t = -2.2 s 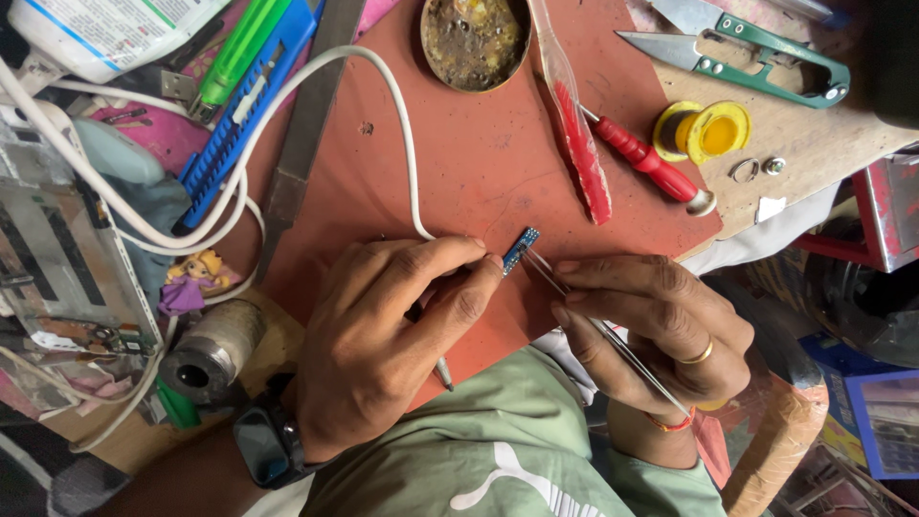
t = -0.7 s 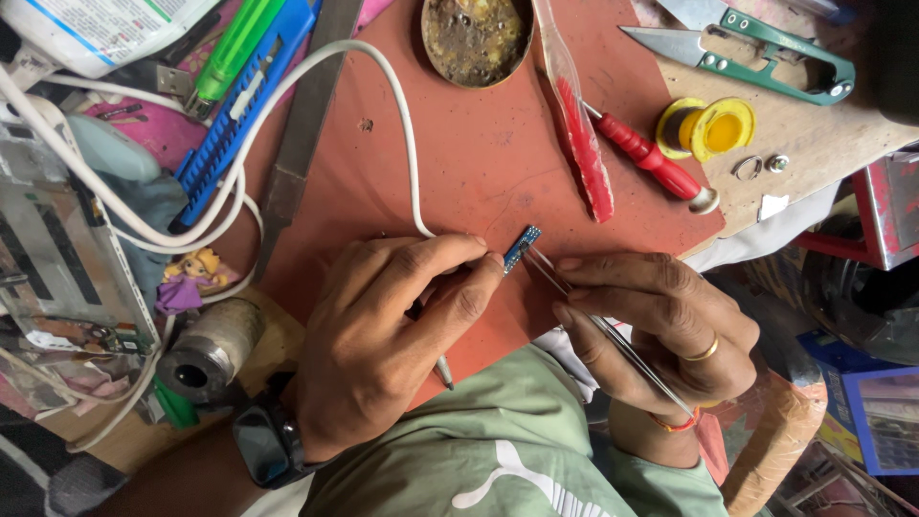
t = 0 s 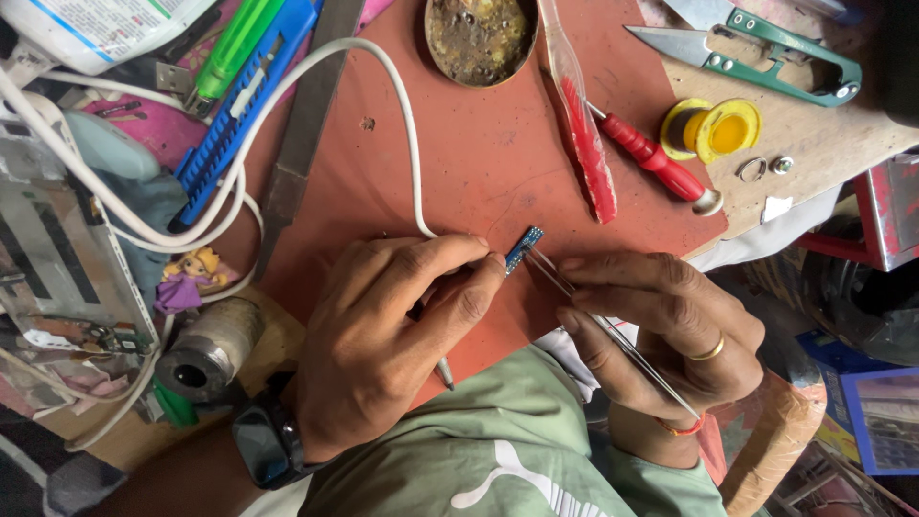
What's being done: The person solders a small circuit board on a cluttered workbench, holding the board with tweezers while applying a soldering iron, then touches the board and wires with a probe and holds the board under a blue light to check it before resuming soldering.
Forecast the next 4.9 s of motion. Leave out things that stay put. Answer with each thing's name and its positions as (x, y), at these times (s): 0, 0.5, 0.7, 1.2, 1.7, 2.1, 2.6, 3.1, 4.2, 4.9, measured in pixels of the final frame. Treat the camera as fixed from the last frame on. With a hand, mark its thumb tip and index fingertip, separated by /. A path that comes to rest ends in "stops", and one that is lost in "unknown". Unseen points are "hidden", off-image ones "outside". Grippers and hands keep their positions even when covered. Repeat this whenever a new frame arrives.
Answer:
left hand: (469, 302)/(496, 256) (469, 304)/(496, 256) (471, 303)/(494, 257) (469, 305)/(496, 258) (471, 304)/(497, 258) (472, 304)/(497, 258) (473, 301)/(500, 255) (479, 301)/(521, 252) (463, 318)/(508, 247) (465, 316)/(510, 248)
right hand: (560, 302)/(595, 288) (558, 304)/(595, 291) (558, 306)/(597, 289) (563, 316)/(595, 287) (573, 311)/(599, 291) (565, 312)/(595, 289) (564, 312)/(595, 289) (567, 310)/(594, 289) (579, 309)/(600, 297) (577, 310)/(601, 296)

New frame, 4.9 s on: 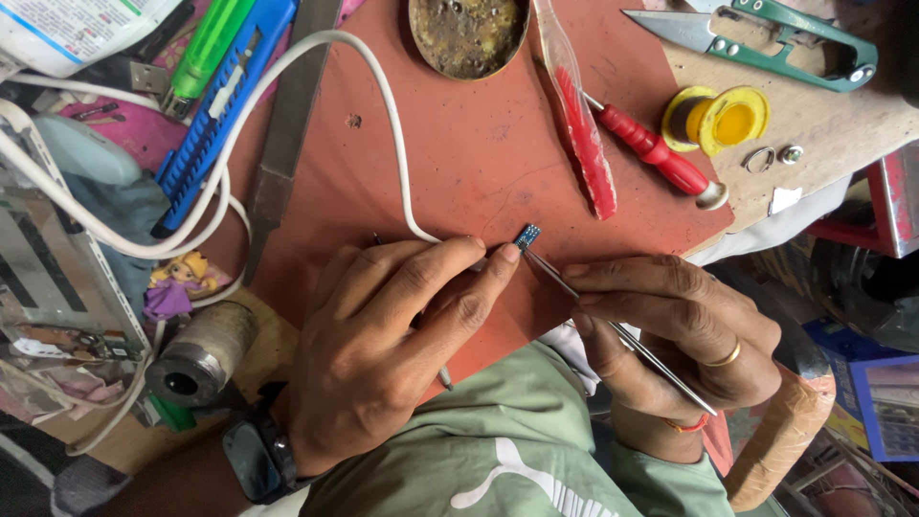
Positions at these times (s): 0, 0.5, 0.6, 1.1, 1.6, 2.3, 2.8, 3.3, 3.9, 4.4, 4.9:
metal tweezers: (620, 332) (621, 332) (620, 332) (620, 333) (618, 332) (624, 331) (623, 330) (622, 330) (623, 330) (618, 344) (761, 313)
left hand: (462, 314)/(507, 244) (462, 316)/(507, 243) (461, 319)/(506, 243) (458, 320)/(506, 242) (458, 323)/(505, 243) (460, 320)/(504, 244) (463, 314)/(505, 245) (464, 317)/(505, 242) (467, 317)/(505, 241) (463, 305)/(489, 255) (461, 281)/(489, 244)
right hand: (578, 307)/(602, 292) (580, 305)/(601, 293) (581, 305)/(602, 293) (580, 309)/(600, 292) (580, 307)/(600, 290) (586, 299)/(611, 287) (583, 299)/(608, 287) (583, 300)/(608, 287) (581, 299)/(610, 289) (577, 314)/(602, 302) (681, 285)/(718, 285)

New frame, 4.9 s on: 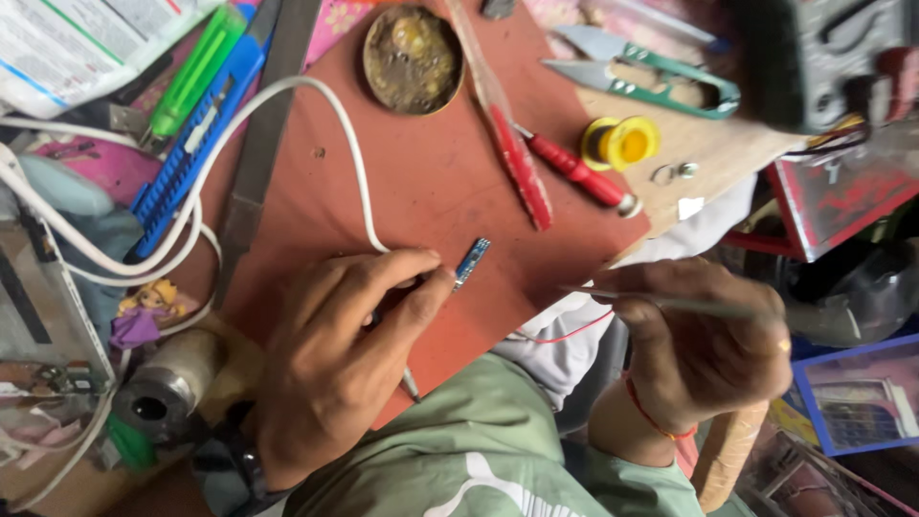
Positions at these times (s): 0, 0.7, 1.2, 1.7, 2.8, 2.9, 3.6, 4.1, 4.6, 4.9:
metal tweezers: (675, 302) (544, 184) stops
orange and yellow soldering iron: hidden hidden outside hidden (826, 279) (797, 326) (726, 336) (732, 331) (713, 342) (715, 343)
left hand: (424, 300)/(447, 263) (419, 282)/(443, 250) (418, 272)/(443, 243) (422, 274)/(444, 247) (425, 300)/(454, 263) (429, 304)/(454, 267) stops
right hand: (618, 290)/(649, 288) (900, 98)/outside outside outside (912, 339)/outside (898, 375)/outside (693, 390)/(693, 290) (703, 413)/(708, 310) (677, 360)/(735, 271) (655, 376)/(696, 280)

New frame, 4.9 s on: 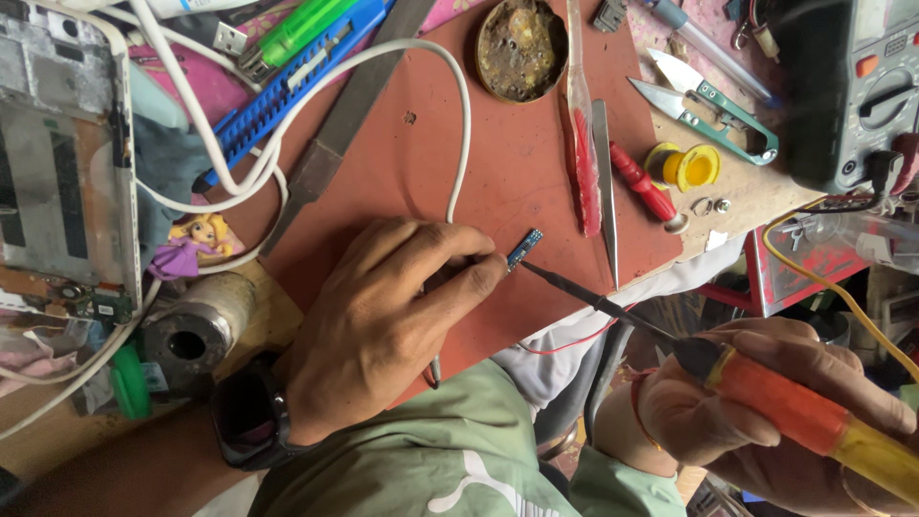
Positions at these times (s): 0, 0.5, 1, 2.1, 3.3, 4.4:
right hand: (658, 393)/(710, 308) (690, 434)/(725, 344) (750, 412)/(859, 392) (799, 423)/(838, 379) (768, 411)/(818, 346) (765, 414)/(832, 377)

